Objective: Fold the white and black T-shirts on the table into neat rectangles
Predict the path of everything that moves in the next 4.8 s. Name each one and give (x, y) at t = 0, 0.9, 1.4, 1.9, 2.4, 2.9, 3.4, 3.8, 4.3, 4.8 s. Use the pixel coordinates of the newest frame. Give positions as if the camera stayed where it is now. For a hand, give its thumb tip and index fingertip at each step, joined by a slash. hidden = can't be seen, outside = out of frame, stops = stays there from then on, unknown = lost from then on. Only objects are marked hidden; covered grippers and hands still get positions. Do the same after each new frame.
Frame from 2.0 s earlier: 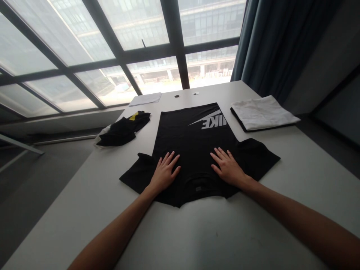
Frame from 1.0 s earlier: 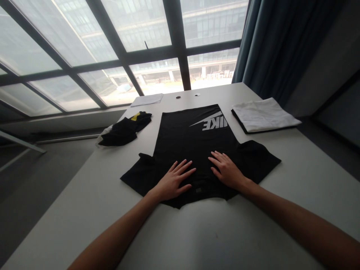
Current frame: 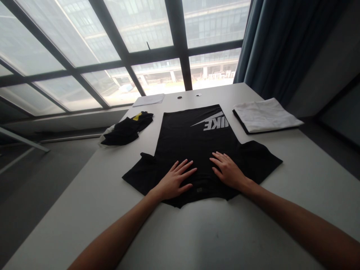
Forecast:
right hand: (214, 167)/(209, 159) (267, 157)/(268, 153) (264, 155)/(262, 153) (241, 146)/(236, 141) (241, 142)/(235, 139) (237, 144)/(236, 145) stops

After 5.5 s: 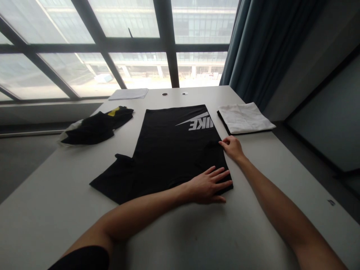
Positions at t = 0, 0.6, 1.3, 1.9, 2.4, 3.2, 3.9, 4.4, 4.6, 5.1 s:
left hand: (227, 204)/(235, 184) (209, 165)/(214, 153) (210, 166)/(213, 153) (211, 167)/(212, 151) (212, 167)/(212, 151) (208, 162)/(209, 148) (209, 163)/(211, 151) unknown
right hand: (220, 141)/(223, 145) (216, 144)/(213, 142) (227, 175)/(220, 160) (216, 154)/(212, 143) (220, 146)/(218, 136) (215, 153)/(212, 142) (214, 160)/(209, 148) (216, 168)/(212, 155) (217, 165)/(213, 152) (215, 155)/(214, 145)

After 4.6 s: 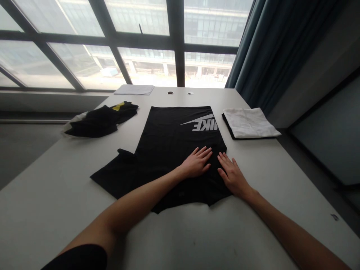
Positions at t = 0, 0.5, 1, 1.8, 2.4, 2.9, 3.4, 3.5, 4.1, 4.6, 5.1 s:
left hand: (210, 165)/(214, 154) (211, 164)/(213, 153) (211, 166)/(214, 154) (212, 168)/(216, 157) (212, 168)/(216, 156) (214, 170)/(222, 159) (224, 215)/(239, 198) (224, 216)/(240, 199) (227, 210)/(239, 195) (227, 198)/(233, 182) (225, 194)/(229, 179)
right hand: (219, 168)/(216, 155) (217, 158)/(217, 148) (218, 159)/(217, 148) (217, 159)/(217, 147) (226, 153)/(223, 141) (225, 155)/(221, 144) (224, 155)/(220, 146) (224, 155)/(220, 146) (221, 157)/(217, 147) (224, 154)/(220, 144) (223, 155)/(218, 147)

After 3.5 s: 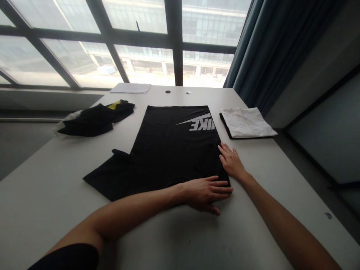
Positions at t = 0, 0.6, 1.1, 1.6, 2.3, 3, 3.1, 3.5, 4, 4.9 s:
left hand: (220, 216)/(236, 199) (223, 210)/(235, 195) (223, 198)/(229, 182) (221, 194)/(226, 178) (221, 194)/(226, 179) (220, 194)/(225, 179) (220, 194)/(224, 180) (181, 171)/(188, 158) (97, 173)/(90, 173) (134, 156)/(137, 154)
right hand: (221, 155)/(217, 146) (218, 156)/(214, 147) (221, 154)/(217, 144) (220, 155)/(216, 146) (220, 154)/(216, 147) (218, 156)/(216, 148) (218, 156)/(216, 148) (219, 155)/(217, 146) (193, 154)/(187, 145) (144, 159)/(145, 152)

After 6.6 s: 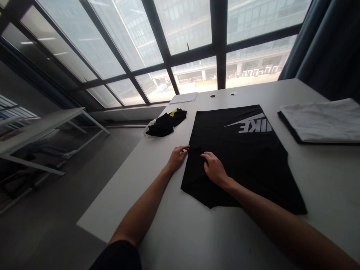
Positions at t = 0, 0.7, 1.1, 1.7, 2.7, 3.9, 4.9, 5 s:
left hand: (186, 152)/(190, 146) (196, 166)/(202, 156) (194, 166)/(199, 157) (199, 161)/(198, 150) (207, 157)/(202, 146) (212, 163)/(206, 148) (204, 159)/(201, 147) (204, 159)/(201, 148)
right hand: (206, 163)/(200, 155) (208, 163)/(199, 159) (209, 163)/(199, 159) (206, 164)/(200, 160) (247, 147)/(247, 139) (254, 157)/(261, 147) stops

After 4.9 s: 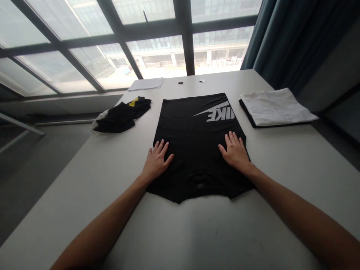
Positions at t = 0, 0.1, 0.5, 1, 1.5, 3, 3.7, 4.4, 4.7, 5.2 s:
left hand: (171, 155)/(168, 142) (172, 155)/(168, 143) (172, 155)/(168, 143) (172, 155)/(168, 142) (174, 155)/(168, 142) (174, 155)/(170, 142) (174, 155)/(169, 142) (180, 160)/(177, 145) (179, 158)/(177, 142) (172, 154)/(167, 141)

